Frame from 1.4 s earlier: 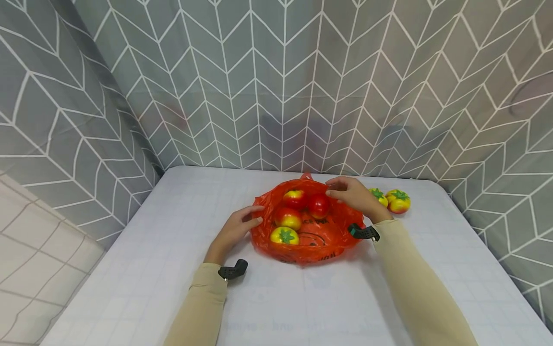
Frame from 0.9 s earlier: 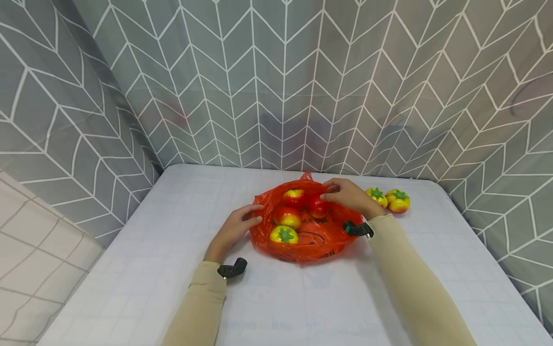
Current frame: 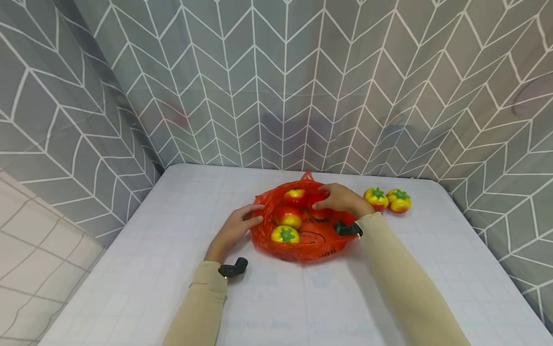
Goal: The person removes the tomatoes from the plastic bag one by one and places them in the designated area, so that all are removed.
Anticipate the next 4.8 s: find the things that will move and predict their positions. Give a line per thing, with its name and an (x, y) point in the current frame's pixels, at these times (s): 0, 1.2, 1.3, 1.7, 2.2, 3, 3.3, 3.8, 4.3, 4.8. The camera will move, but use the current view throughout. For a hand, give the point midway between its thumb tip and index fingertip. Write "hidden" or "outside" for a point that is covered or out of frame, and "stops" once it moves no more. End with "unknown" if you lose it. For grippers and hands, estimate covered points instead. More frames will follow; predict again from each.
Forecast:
red and yellow tomato: (318, 204) (319, 204) (319, 204) (321, 202) (327, 190) (344, 189) (345, 189) (353, 193) (364, 197) (369, 201)
right hand: (314, 199) (316, 201) (317, 200) (320, 197) (330, 186) (346, 184) (347, 185) (356, 184) (367, 186) (373, 192)

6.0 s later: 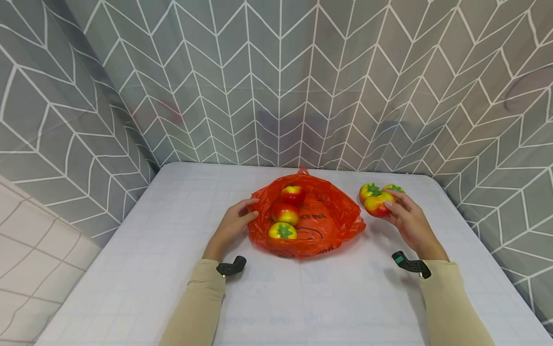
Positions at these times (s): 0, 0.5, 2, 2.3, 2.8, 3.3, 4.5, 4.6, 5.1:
red and yellow tomato: (379, 204) (381, 208) (381, 214) stops
right hand: (386, 196) (388, 203) (387, 213) stops

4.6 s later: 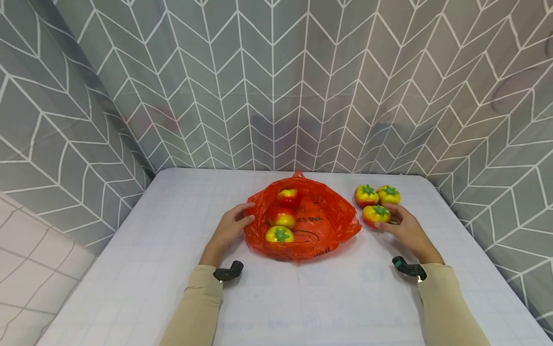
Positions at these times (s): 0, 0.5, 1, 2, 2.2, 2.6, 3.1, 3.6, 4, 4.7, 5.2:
right hand: (380, 216) (380, 214) (380, 214) (392, 208) (396, 203) (388, 199) (374, 192) (354, 186) (337, 185) (317, 186) (306, 184)

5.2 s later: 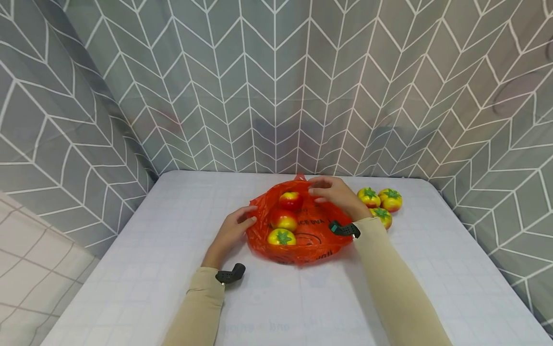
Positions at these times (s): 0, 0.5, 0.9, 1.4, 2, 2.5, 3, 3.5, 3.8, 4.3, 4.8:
red and yellow tomato: (290, 201) (290, 201) (290, 201) (290, 201) (288, 201) (289, 202) (293, 199) (297, 195) (299, 194) (304, 192) (320, 190)
right hand: (308, 187) (301, 188) (297, 189) (294, 192) (290, 195) (291, 198) (292, 195) (297, 191) (300, 190) (306, 189) (323, 187)

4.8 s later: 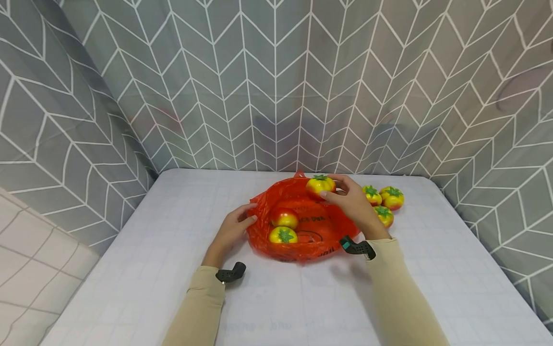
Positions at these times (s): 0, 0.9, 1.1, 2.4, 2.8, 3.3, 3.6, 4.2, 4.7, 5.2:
red and yellow tomato: (321, 187) (359, 189) (368, 188) (404, 191) (410, 193) (411, 203) (414, 207) (416, 214) (412, 216) (410, 216)
right hand: (324, 185) (364, 186) (374, 185) (408, 189) (416, 191) (417, 202) (420, 207) (421, 210) (416, 214) (413, 214)

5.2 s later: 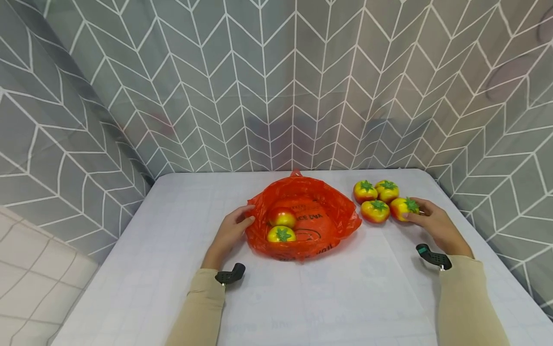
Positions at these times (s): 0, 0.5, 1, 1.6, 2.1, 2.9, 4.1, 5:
right hand: (408, 207) (408, 206) (409, 207) (410, 206) (409, 205) (412, 206) (377, 176) (321, 182)

